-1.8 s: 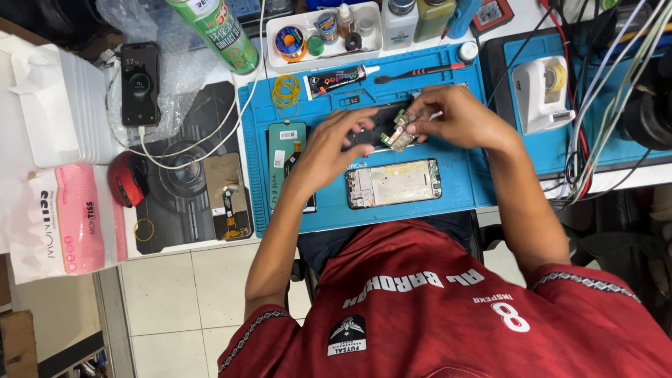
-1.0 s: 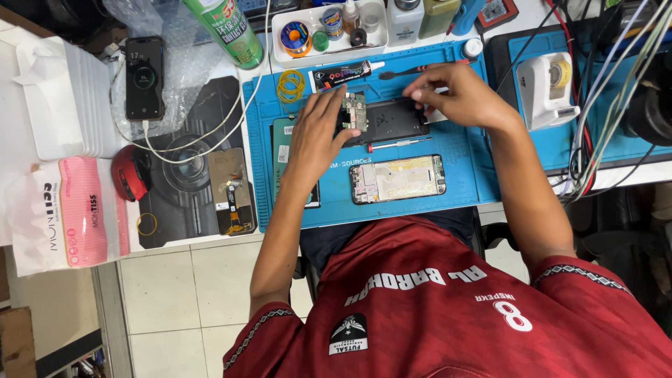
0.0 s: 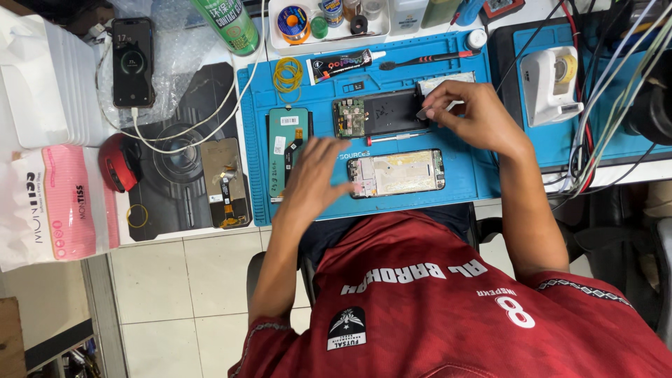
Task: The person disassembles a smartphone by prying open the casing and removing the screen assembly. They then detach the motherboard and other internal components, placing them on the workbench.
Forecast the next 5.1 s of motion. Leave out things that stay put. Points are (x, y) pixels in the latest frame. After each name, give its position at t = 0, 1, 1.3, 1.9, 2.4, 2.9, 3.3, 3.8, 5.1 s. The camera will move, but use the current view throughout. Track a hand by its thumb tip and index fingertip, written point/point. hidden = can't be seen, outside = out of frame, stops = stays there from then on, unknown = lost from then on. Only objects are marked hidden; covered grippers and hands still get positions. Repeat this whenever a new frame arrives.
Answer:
phone midframe with metal plate: (396, 173) (400, 168) (389, 159) (411, 164) (367, 141) (343, 156) (351, 164) (394, 176) (384, 149)
small translucent plastic pry pick: (423, 114) (430, 111) (435, 105) (454, 100) (360, 341) (446, 131) (468, 78) hidden hidden
left hand: (357, 192)/(346, 140) (382, 190)/(359, 121) (350, 142)/(384, 98) (358, 104)/(433, 84) (313, 93)/(369, 66) (303, 102)/(359, 90) (320, 116)/(355, 109) (351, 128)/(377, 108) (345, 92)/(405, 78)
right hand: (432, 114)/(427, 106) (432, 105)/(432, 99) (435, 105)/(437, 98) (458, 100)/(473, 80) (399, 294)/(400, 297) (493, 90)/(508, 82) (482, 76)/(478, 72) unknown

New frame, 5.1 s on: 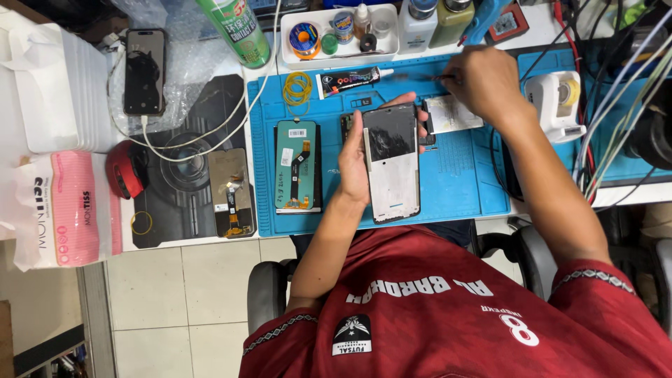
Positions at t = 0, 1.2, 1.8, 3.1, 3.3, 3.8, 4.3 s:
black and red cleaning brush: (433, 78) (432, 96) (431, 110) (425, 97) (426, 99) (423, 101) (434, 104)
left hand: (356, 108)/(413, 96) (363, 106)/(407, 89) (359, 108)/(399, 84) (350, 102)/(397, 81) (351, 103)/(400, 82) (356, 103)/(407, 87) (365, 106)/(419, 91)
right hand: (447, 79)/(449, 72) (448, 112)/(437, 97) (450, 107)/(446, 94) (435, 100)/(436, 88) (439, 97)/(442, 90) (440, 105)/(445, 94) (449, 109)/(456, 96)

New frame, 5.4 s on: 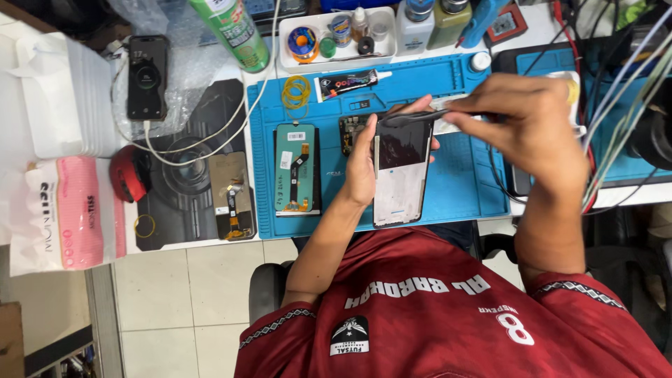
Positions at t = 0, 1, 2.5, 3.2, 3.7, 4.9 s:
phone midframe with metal plate: (402, 170) (437, 235) (390, 165) (401, 169) (399, 167) (411, 182)
black and red cleaning brush: (436, 113) (555, 138) (469, 22) (460, 19) (461, 23) (458, 136)
left hand: (369, 112)/(425, 99) (382, 149)/(482, 149) (378, 114)/(410, 107) (370, 114)/(417, 109) (366, 114)/(415, 104) (379, 132)/(424, 122)
right hand: (459, 115)/(467, 99) (558, 141)/(561, 124) (473, 30)/(459, 10) (464, 27)/(451, 15) (465, 27)/(452, 13) (460, 144)/(456, 128)

